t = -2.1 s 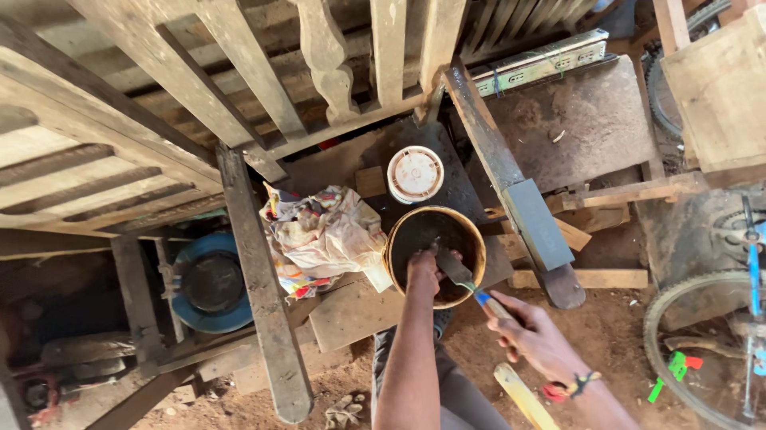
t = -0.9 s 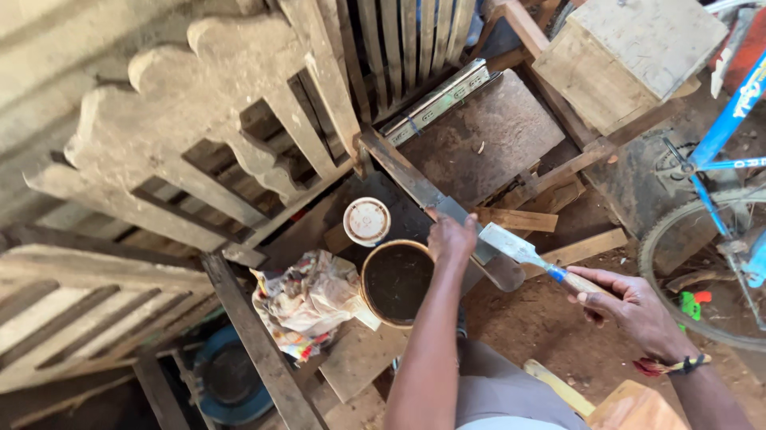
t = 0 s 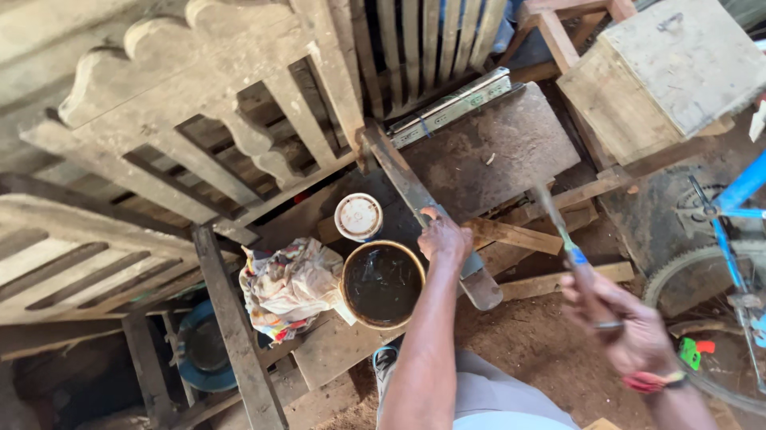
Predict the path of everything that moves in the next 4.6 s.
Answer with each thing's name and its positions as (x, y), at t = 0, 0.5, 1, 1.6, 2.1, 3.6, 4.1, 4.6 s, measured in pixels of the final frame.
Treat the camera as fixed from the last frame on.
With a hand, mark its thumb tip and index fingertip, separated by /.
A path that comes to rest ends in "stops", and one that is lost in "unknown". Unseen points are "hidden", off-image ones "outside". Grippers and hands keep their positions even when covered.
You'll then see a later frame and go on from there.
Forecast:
chisel with wooden handle and blue collar: (573, 251) (562, 225) (524, 232) (496, 244) (493, 178) (487, 232) (506, 242) (545, 250)
grey rectangular sharpening stone: (452, 241) (459, 235) (457, 239) (454, 238) (441, 154) (402, 287) (432, 249) (457, 240)
left hand: (459, 233)/(417, 207) (475, 231)/(425, 199) (475, 231)/(424, 200) (478, 231)/(424, 202) (467, 159)/(408, 123) (406, 273)/(384, 273) (451, 252)/(400, 237) (473, 238)/(423, 227)
right hand: (597, 288)/(571, 265) (539, 246)/(544, 231) (502, 252)/(512, 251) (460, 268)/(493, 258) (438, 214)/(491, 199) (478, 240)/(476, 242) (496, 251)/(493, 254) (534, 261)/(531, 264)

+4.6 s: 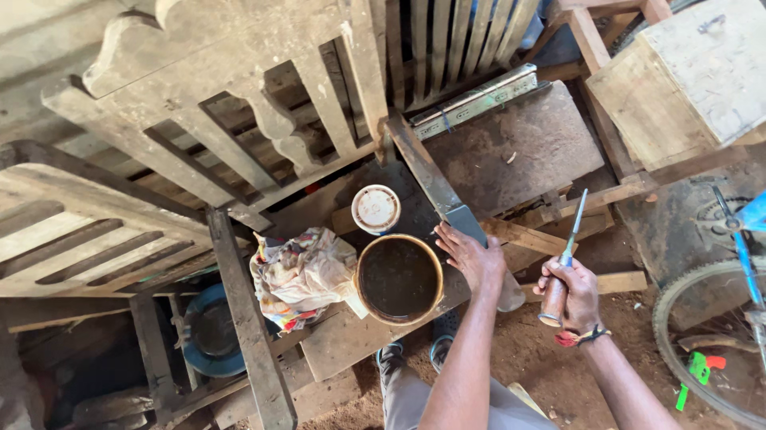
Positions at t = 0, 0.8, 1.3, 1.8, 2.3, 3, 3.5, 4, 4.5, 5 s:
chisel with wooden handle and blue collar: (567, 252) (545, 235) (531, 229) (532, 252) (529, 291) (521, 298) (522, 299) (509, 261) (526, 281) (544, 301)
left hand: (491, 237)/(438, 224) (481, 221)/(435, 219) (482, 219)/(438, 217) (480, 208)/(438, 200) (483, 215)/(485, 224) (495, 291)/(487, 257) (497, 287)/(485, 254) (485, 248)/(476, 224) (494, 273)/(486, 245) (504, 290)/(497, 263)
right hand: (555, 263)/(551, 266) (535, 246)/(531, 249) (521, 245)/(519, 245) (527, 272)/(523, 261) (527, 317)/(527, 288) (538, 323)/(536, 297) (549, 315)/(538, 298) (533, 273)/(525, 266) (550, 296)/(544, 284) (567, 318)/(556, 300)

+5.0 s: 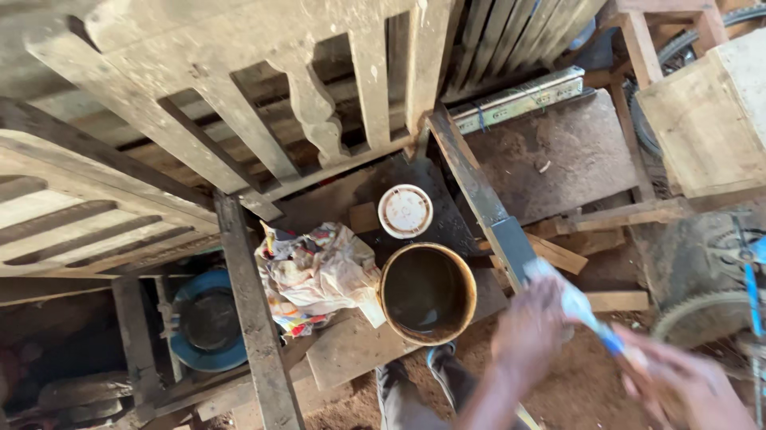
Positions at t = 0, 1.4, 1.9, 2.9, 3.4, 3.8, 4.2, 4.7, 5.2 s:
chisel with wooden handle and blue collar: (606, 336) (570, 294) (564, 294) (556, 272) (567, 302) (580, 348) (571, 303) stops
left hand: (562, 321)/(553, 288) (537, 286)/(531, 266) (532, 284)/(534, 268) (523, 252)/(521, 226) (534, 286)/(527, 259) (548, 324)/(534, 288) (548, 286)/(534, 253) stops
right hand: (631, 357)/(614, 333) (601, 323)/(585, 303) (595, 317)/(579, 301) (580, 291)/(565, 277) (589, 330)/(577, 308) (597, 361)/(582, 340) (593, 321)/(575, 305) stops

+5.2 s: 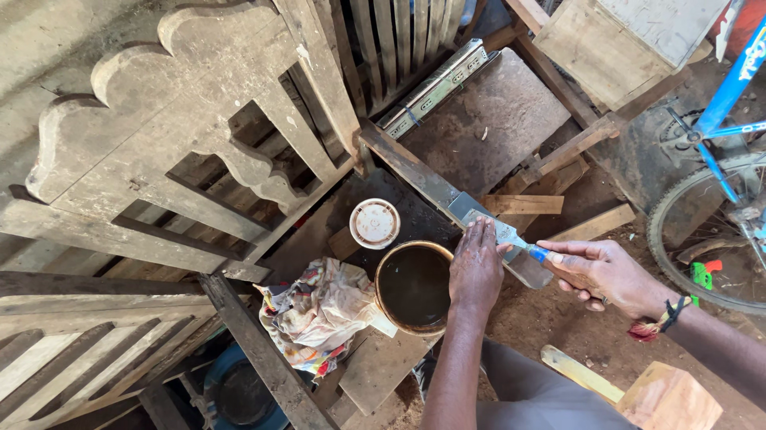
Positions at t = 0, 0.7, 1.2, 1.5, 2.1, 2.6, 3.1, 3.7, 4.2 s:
chisel with wooden handle and blue collar: (533, 251) (533, 251) (528, 250) (528, 246) (526, 244) (531, 243) (529, 243) (553, 262) (581, 282)
left hand: (509, 244)/(488, 221) (509, 245)/(488, 221) (502, 242)/(485, 220) (503, 240)/(482, 218) (505, 240)/(483, 216) (506, 240)/(484, 217) (507, 239)/(485, 216) (524, 261)/(503, 235) (537, 274)/(523, 247)

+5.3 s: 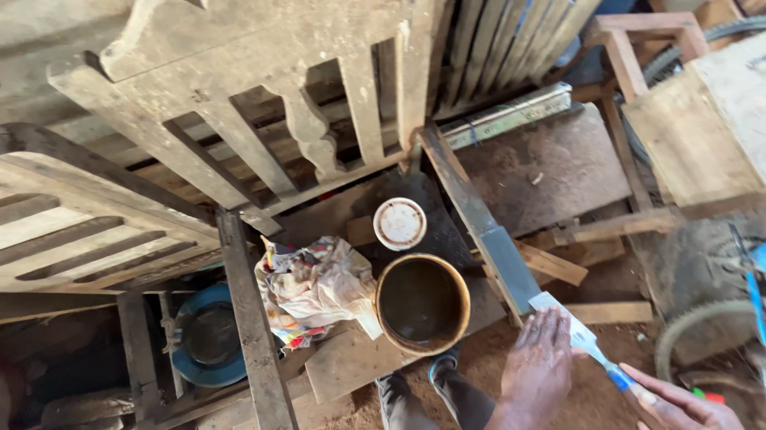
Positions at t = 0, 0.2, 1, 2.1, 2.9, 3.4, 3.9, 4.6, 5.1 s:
chisel with wooden handle and blue collar: (613, 371) (568, 278) (593, 334) (577, 313) (606, 341) (608, 352) (612, 378) (577, 330) (598, 378)
left hand: (576, 342)/(560, 304) (542, 265)/(529, 242) (553, 320)/(543, 284) (541, 305)/(533, 288) (564, 321)/(552, 286) (575, 330)/(553, 292) (575, 353)/(558, 314) (536, 315)/(524, 278) (564, 352)/(544, 312)
right hand: (634, 388)/(618, 364) (600, 303)/(583, 290) (610, 348)/(593, 323) (601, 335)/(584, 323) (619, 337)/(601, 319) (627, 367)/(609, 343) (638, 397)/(622, 371) (598, 346)/(582, 324) (603, 369)/(586, 344)

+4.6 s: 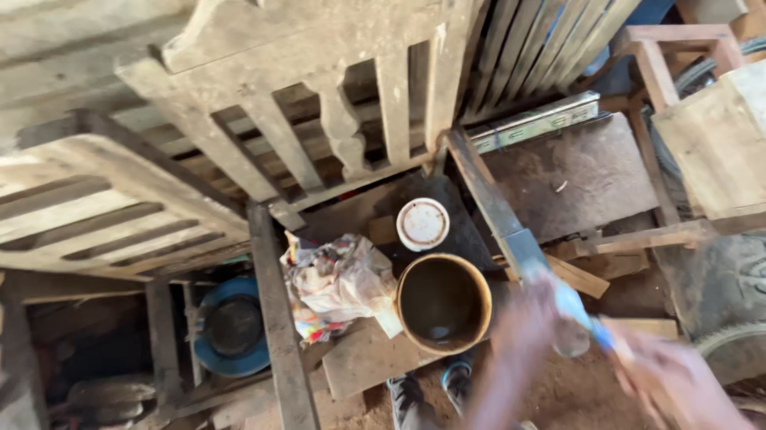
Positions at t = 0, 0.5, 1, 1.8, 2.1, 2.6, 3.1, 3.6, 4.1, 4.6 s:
chisel with wooden handle and blue collar: (598, 332) (620, 381) (612, 391) (567, 284) (618, 387) (605, 370) (578, 320) (572, 300) (563, 288) (578, 292)
left hand: (557, 315)/(546, 278) (585, 353)/(566, 312) (575, 365)/(560, 329) (540, 271)/(529, 243) (574, 362)/(568, 327) (568, 346)/(551, 318) (548, 302)/(536, 273) (547, 288)/(534, 258) (541, 269)/(530, 237) (553, 276)/(543, 250)
right hand: (620, 349)/(603, 327) (624, 372)/(607, 348) (633, 403)/(617, 372) (592, 302)/(575, 290) (633, 396)/(614, 370) (626, 373)/(612, 342) (596, 344)/(579, 316) (601, 320)/(586, 304) (595, 306)/(581, 290) (604, 315)/(588, 302)

